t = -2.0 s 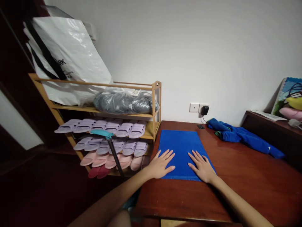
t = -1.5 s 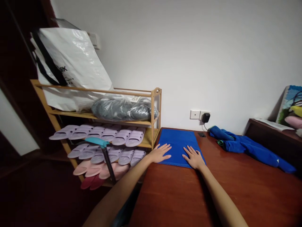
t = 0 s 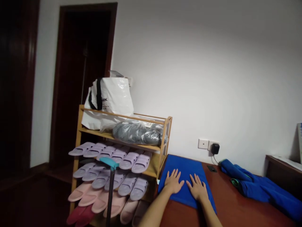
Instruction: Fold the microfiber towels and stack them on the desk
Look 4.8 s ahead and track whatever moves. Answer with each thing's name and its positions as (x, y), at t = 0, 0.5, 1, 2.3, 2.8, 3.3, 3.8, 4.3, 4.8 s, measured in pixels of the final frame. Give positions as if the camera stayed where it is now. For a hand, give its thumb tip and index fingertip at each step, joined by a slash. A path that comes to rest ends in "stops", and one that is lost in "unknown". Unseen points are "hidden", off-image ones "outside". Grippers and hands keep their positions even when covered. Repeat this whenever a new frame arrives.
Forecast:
blue microfiber towel: (281, 197) (281, 197) (281, 197) (292, 206) outside outside outside outside outside
left hand: (184, 180)/(182, 171) (184, 181)/(181, 172) (185, 179)/(181, 171) (183, 174)/(181, 173) (192, 196)/(195, 187) (193, 209)/(198, 204) (197, 220)/(204, 223) outside outside

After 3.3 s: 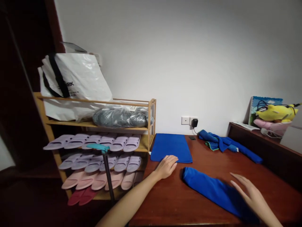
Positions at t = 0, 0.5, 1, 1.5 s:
blue microfiber towel: (218, 192) (243, 184) (211, 196) (208, 198)
left hand: (176, 164)/(179, 160) (178, 168)/(183, 168) (192, 193)/(197, 189) outside/(204, 199)
right hand: (230, 187)/(228, 178) (243, 183)/(246, 183) (201, 211)/(195, 200) (213, 204)/(210, 199)

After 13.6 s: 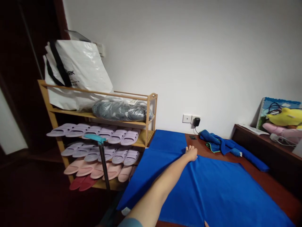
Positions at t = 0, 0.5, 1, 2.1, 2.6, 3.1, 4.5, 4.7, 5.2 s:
blue microfiber towel: (169, 141) (169, 141) (169, 141) (169, 141) (169, 141) (169, 141) (169, 141) (169, 141) (169, 148)
blue microfiber towel: (198, 189) (217, 198) (220, 155) (199, 146) (183, 160) (162, 210) (165, 180) (165, 183) (164, 189)
left hand: (200, 155)/(199, 151) (204, 129)/(202, 128) (181, 112)/(182, 108) (162, 112)/(161, 112) (142, 116)/(142, 114) (110, 151)/(115, 149) (159, 159)/(159, 151) (159, 160)/(159, 153) (158, 168)/(158, 158)

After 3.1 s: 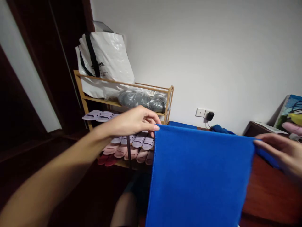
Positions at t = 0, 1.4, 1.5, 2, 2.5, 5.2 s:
blue microfiber towel: (182, 125) (182, 125) (182, 125) (187, 135) (186, 144) hidden
blue microfiber towel: (199, 177) (182, 164) (182, 165) (182, 170) (182, 181) (217, 157)
left hand: (160, 130)/(161, 129) (176, 145)/(175, 139) (176, 146)/(175, 141) (177, 152)/(176, 145) (177, 169)/(176, 157) (172, 104)/(166, 101)

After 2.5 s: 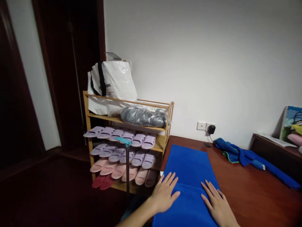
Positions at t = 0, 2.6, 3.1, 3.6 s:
blue microfiber towel: (187, 209) (221, 182) (197, 180) (197, 180)
left hand: (182, 193)/(180, 178) (173, 125)/(167, 122) (176, 136)/(170, 135) (173, 137)/(167, 136)

